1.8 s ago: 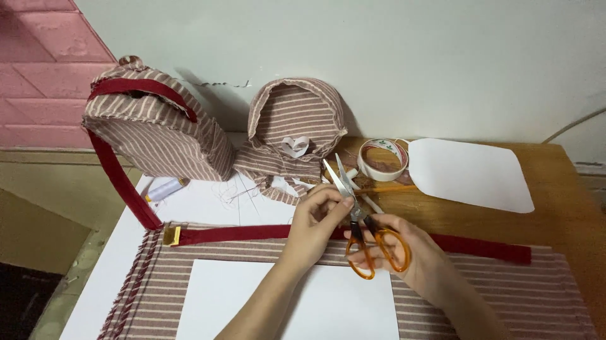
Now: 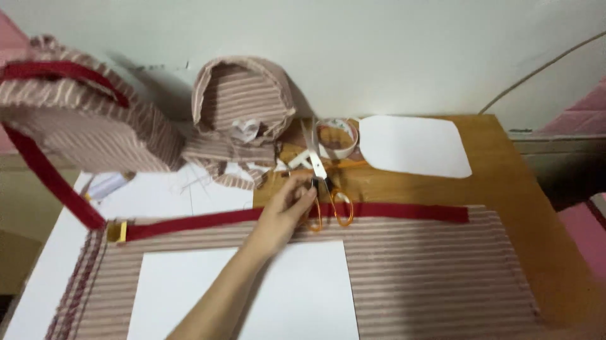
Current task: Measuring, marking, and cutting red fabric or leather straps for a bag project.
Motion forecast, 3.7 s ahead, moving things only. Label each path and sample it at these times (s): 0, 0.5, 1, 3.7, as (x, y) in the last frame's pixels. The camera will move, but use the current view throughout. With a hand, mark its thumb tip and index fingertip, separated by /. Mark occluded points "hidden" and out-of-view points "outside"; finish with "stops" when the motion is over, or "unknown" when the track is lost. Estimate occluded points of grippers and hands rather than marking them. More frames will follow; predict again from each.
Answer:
orange-handled scissors: (322, 181) (325, 180) (323, 180) (480, 236)
left hand: (311, 192)/(318, 180) (317, 195)/(320, 183) (313, 191)/(316, 178) outside/(240, 337)

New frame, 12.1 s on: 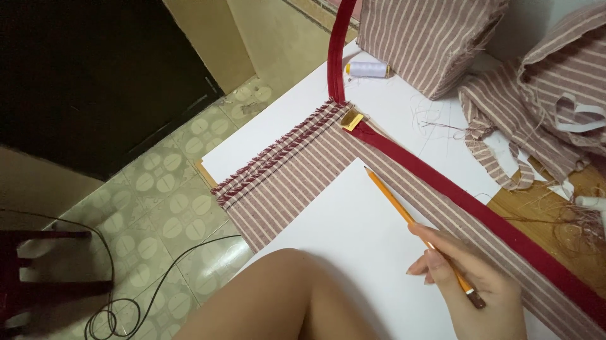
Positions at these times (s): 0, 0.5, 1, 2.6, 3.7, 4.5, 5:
orange pencil: (423, 236) (423, 247) (482, 265) (547, 289) (514, 285) stops
right hand: (433, 254)/(416, 229) (447, 252)/(414, 245) (509, 244)/(481, 267) (585, 256)/(520, 268) (498, 239)/(485, 264) stops

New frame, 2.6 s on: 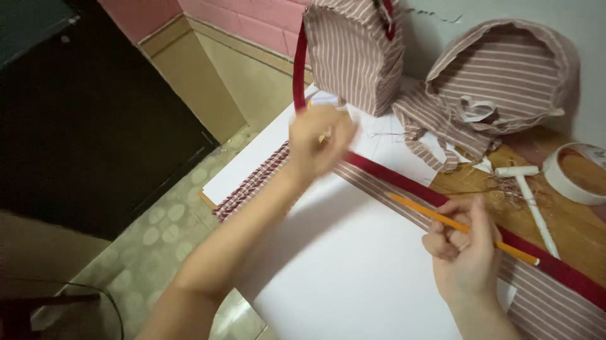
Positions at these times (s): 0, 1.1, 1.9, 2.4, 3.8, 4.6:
orange pencil: (464, 229) (447, 234) stops
left hand: (362, 151)/(351, 166) (396, 176)/(376, 185) (372, 131)/(372, 132) (364, 128)/(364, 130) (374, 135)/(373, 131) (374, 126)/(371, 124)
right hand: (479, 198)/(444, 218) (430, 203)/(425, 224) stops

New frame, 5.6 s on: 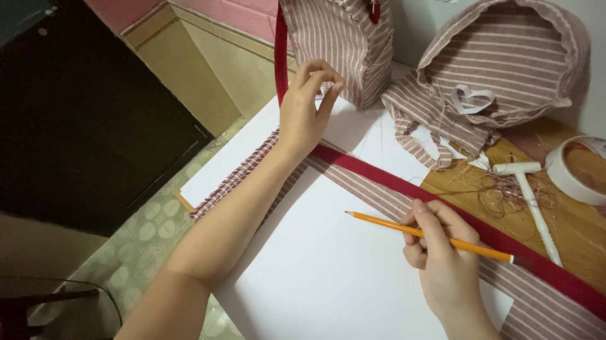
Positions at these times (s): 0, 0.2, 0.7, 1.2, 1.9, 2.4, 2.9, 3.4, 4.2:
sewing needle with thread: (345, 100) (341, 98) hidden hidden hidden (364, 125) (358, 125) (365, 126) (363, 118)
left hand: (339, 83)/(340, 81) (332, 78)/(335, 78) (311, 66)/(313, 63) (304, 63)/(307, 61) (349, 95)/(354, 94) (355, 103)/(358, 103) (356, 98)/(359, 95) (358, 104)/(358, 99) (360, 98)/(360, 93)

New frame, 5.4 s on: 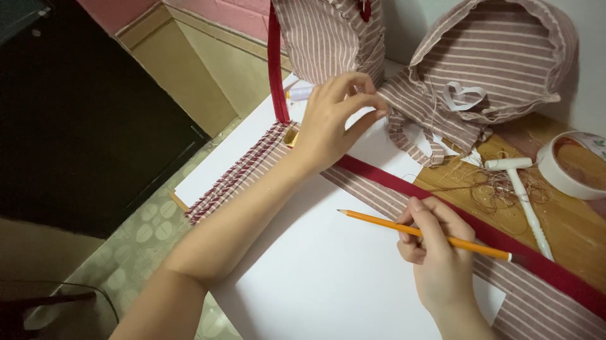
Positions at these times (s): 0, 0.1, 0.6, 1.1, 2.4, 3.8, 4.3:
sewing needle with thread: (387, 127) (384, 126) (367, 140) (367, 140) (373, 146) (367, 140) (362, 143)
left hand: (383, 113)/(382, 106) (376, 113)/(374, 107) (350, 120)/(347, 117) (338, 115)/(344, 113) (352, 136)/(376, 147) (340, 119)/(353, 122) (339, 120)/(347, 126)

